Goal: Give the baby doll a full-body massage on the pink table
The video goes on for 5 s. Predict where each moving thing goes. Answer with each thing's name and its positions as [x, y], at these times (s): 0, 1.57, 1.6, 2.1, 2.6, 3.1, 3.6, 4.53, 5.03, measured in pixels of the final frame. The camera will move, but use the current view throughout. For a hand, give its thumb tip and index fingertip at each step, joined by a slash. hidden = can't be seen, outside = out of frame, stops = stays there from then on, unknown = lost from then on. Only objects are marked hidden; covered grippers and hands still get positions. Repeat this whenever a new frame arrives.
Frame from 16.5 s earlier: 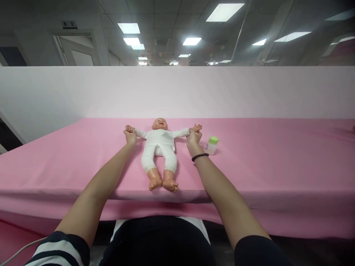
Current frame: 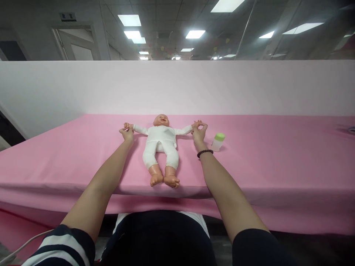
baby doll in white onesie: [161, 139] [161, 147] [162, 147] [162, 136] [162, 135] [161, 144] [162, 146] [162, 137] [162, 144]
left hand: [132, 125]/[126, 127] [149, 124]/[144, 124] [149, 124]/[144, 124] [141, 135]/[146, 132] [143, 134]/[149, 134] [148, 115]/[148, 122] [149, 119]/[147, 125] unknown
right hand: [192, 125]/[199, 125] [173, 124]/[174, 125] [173, 123]/[174, 125] [186, 131]/[183, 129] [185, 136]/[181, 137] [180, 119]/[178, 118] [180, 122]/[179, 123] [186, 139]/[182, 141] [177, 114]/[177, 116]

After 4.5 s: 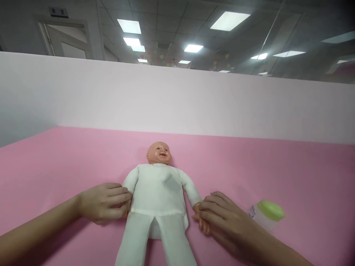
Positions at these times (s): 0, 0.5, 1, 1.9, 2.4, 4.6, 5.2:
baby doll in white onesie: [159, 202] [159, 200] [157, 200] [158, 201] [158, 200] [156, 207] [164, 219]
right hand: [208, 217]/[200, 222] [184, 146]/[184, 149] [181, 147]/[181, 150] [203, 197]/[197, 189] [182, 156]/[183, 162] [210, 178]/[217, 179] [203, 170]/[206, 158]

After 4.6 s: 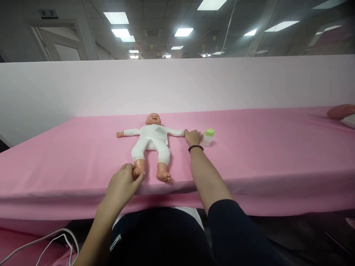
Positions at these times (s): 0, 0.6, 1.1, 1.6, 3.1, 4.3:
left hand: [142, 172]/[134, 176] [141, 134]/[144, 125] [143, 135]/[143, 126] [125, 172]/[122, 165] [126, 162]/[124, 156] [126, 172]/[125, 167]
right hand: [186, 130]/[191, 131] [175, 118]/[177, 113] [169, 119]/[170, 115] [190, 122]/[190, 124] [186, 119]/[189, 118] [189, 123]/[188, 125]

